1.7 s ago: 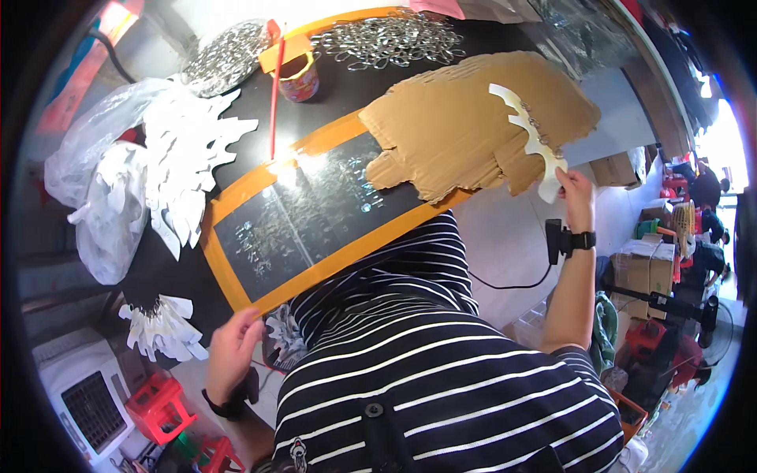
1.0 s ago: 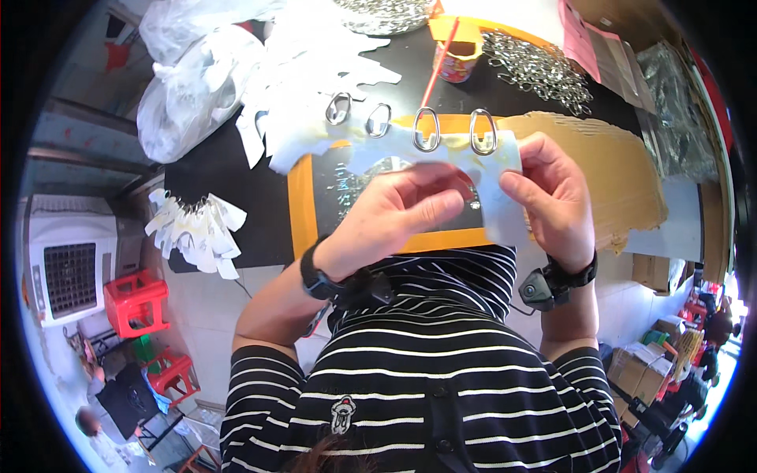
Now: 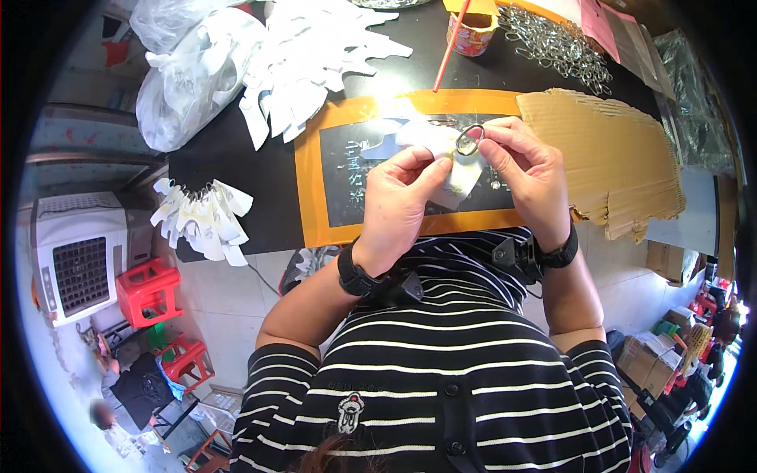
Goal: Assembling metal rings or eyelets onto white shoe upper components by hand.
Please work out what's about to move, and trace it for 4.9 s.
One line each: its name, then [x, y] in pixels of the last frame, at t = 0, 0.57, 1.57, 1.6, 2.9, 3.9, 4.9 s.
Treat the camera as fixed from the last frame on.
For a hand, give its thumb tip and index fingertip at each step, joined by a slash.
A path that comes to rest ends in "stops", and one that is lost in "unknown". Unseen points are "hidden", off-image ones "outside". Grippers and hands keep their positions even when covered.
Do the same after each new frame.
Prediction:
white scalloped shoe upper piece with four metal rings: [428, 140] [424, 135] [425, 168] [415, 172] [413, 204] [414, 202] [409, 198]
left hand: [444, 163]/[450, 150] [442, 162]/[451, 141] [453, 241]/[458, 224] [449, 249]/[451, 240] [451, 235]/[465, 205] [448, 235]/[457, 220] [460, 214]/[456, 206]
right hand: [481, 147]/[469, 131] [471, 156]/[480, 131] [469, 182]/[471, 176] [469, 188]/[470, 182] [470, 203]/[473, 194] [489, 229]/[476, 213] [499, 241]/[472, 218]

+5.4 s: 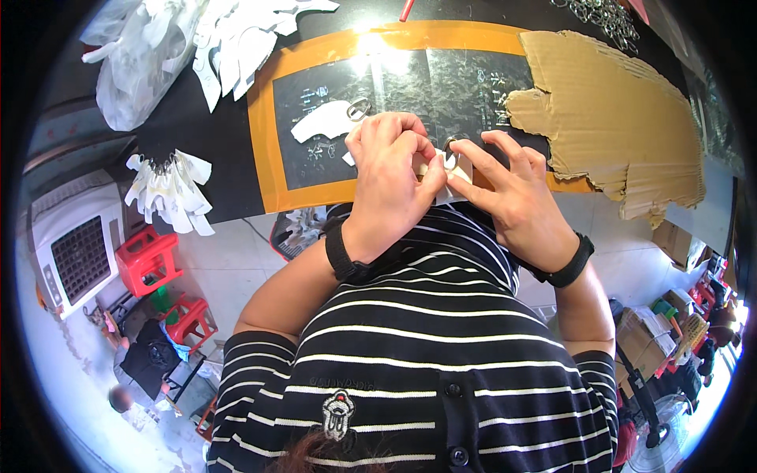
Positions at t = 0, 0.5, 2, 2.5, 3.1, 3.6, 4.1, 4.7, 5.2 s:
left hand: [436, 160]/[426, 157] [423, 155]/[417, 151] [411, 152]/[410, 141] [411, 145]/[425, 112] [406, 152]/[406, 123] [411, 190]/[436, 160] [410, 196]/[438, 170] [420, 195]/[438, 163] [418, 200]/[439, 158]
right hand: [487, 198]/[451, 177] [474, 200]/[445, 172] [455, 193]/[436, 168] [438, 203]/[437, 183] [458, 203]/[451, 189] [471, 199]/[453, 183] [442, 157]/[452, 153] [450, 154]/[458, 152] [451, 170]/[459, 169]

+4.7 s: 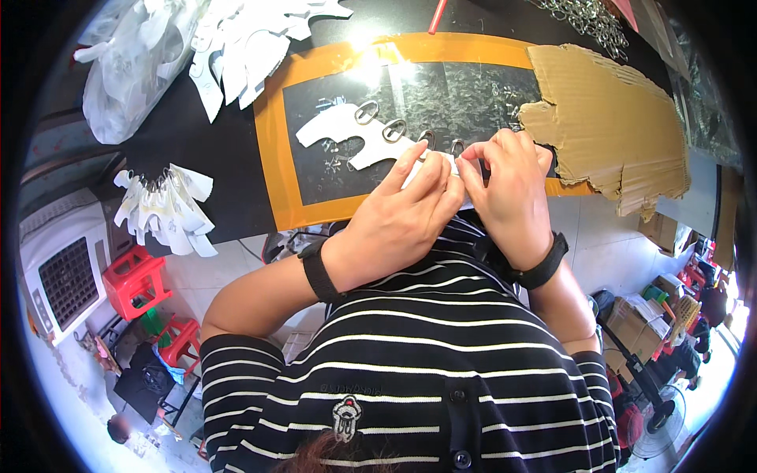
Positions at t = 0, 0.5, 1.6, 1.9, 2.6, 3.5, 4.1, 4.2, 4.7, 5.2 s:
left hand: [435, 206]/[452, 174] [432, 210]/[451, 168] [438, 208]/[458, 169] [439, 209]/[457, 169] [444, 208]/[459, 164] [441, 205]/[458, 169] [436, 208]/[453, 185] [434, 204]/[451, 181] [405, 188]/[432, 167] [383, 203]/[406, 194]
right hand: [461, 164]/[469, 162] [462, 179]/[471, 179] [472, 168]/[485, 174] [488, 171]/[497, 164] [471, 168]/[480, 164] [490, 213]/[495, 194] [489, 230]/[499, 191] [488, 227]/[491, 198] [478, 184]/[474, 163] [474, 178]/[472, 161]

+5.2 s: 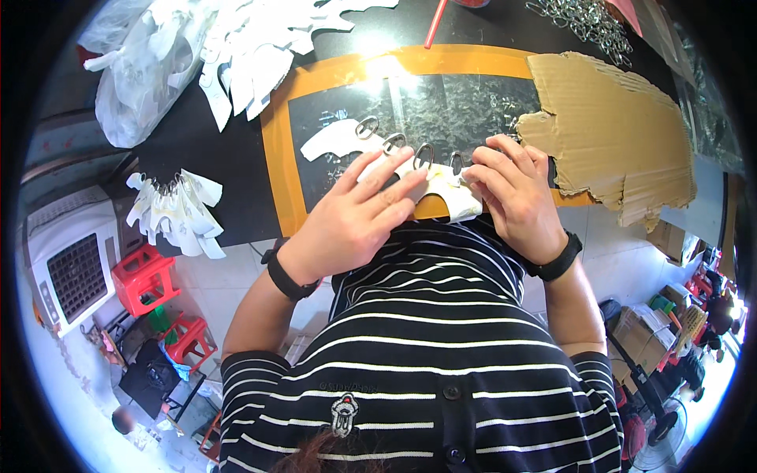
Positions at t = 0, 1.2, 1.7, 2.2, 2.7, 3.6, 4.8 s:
white scalloped shoe upper piece with four metal rings: [399, 163] [398, 165] [392, 155] [408, 137] [415, 132] [405, 126] [399, 158]
left hand: [385, 212]/[406, 203] [355, 201]/[357, 186] [363, 168]/[354, 166] [407, 150]/[419, 142] [402, 150]/[412, 148] [414, 140]/[425, 140] [417, 170]/[428, 148]
right hand: [474, 188]/[471, 172] [492, 167]/[488, 161] [421, 150]/[437, 146] [442, 132]/[450, 127] [445, 125]/[450, 126] [436, 144]/[445, 127] [436, 169]/[435, 161]

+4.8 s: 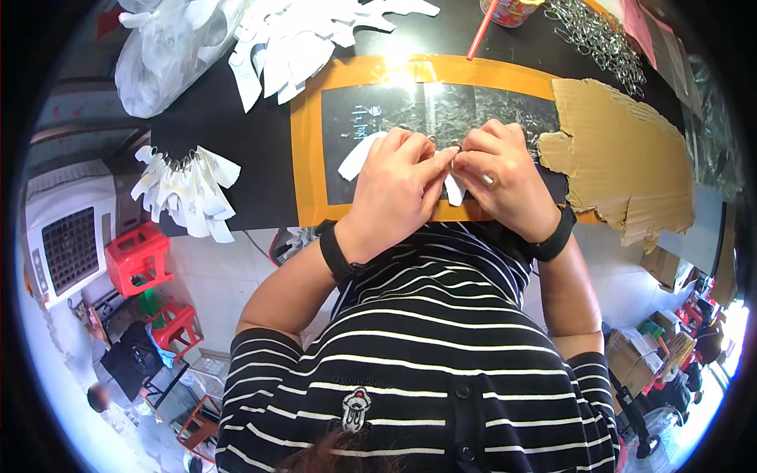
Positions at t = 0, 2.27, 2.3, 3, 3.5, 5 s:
left hand: [440, 175]/[453, 155] [441, 181]/[430, 174] [439, 181]/[429, 175] [421, 171]/[415, 169] [419, 168]/[424, 155] [443, 230]/[447, 201]
right hand: [459, 175]/[459, 167] [469, 207]/[452, 189] [469, 207]/[451, 190] [467, 207]/[445, 189] [462, 205]/[444, 181] [458, 178]/[466, 179]

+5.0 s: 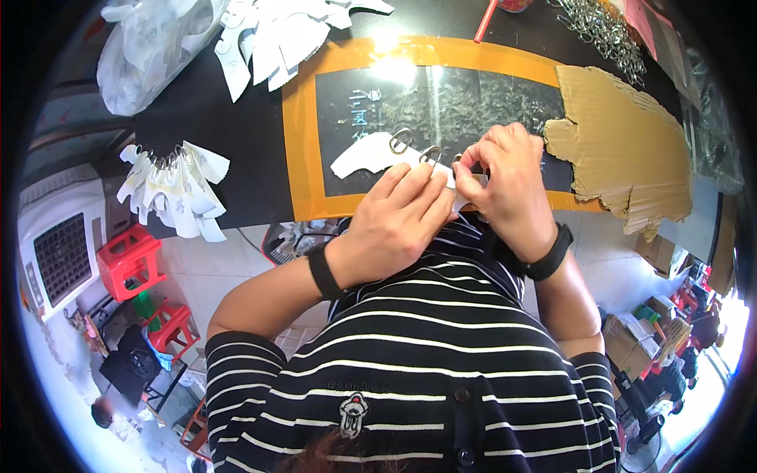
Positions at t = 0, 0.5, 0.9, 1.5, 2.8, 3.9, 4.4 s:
white scalloped shoe upper piece with four metal rings: [419, 162] [446, 177] [451, 169] stops
left hand: [444, 219]/[449, 190] [453, 213]/[460, 179] [472, 199]/[469, 179] [468, 201]/[468, 174] [467, 206]/[472, 174] [463, 204]/[478, 171] [460, 209]/[480, 170]
right hand: [460, 166]/[468, 166] [490, 174]/[497, 170] [469, 161]/[487, 166] [477, 179]/[491, 179] [480, 169]/[490, 170] [498, 165]/[515, 163] [509, 214]/[505, 180]

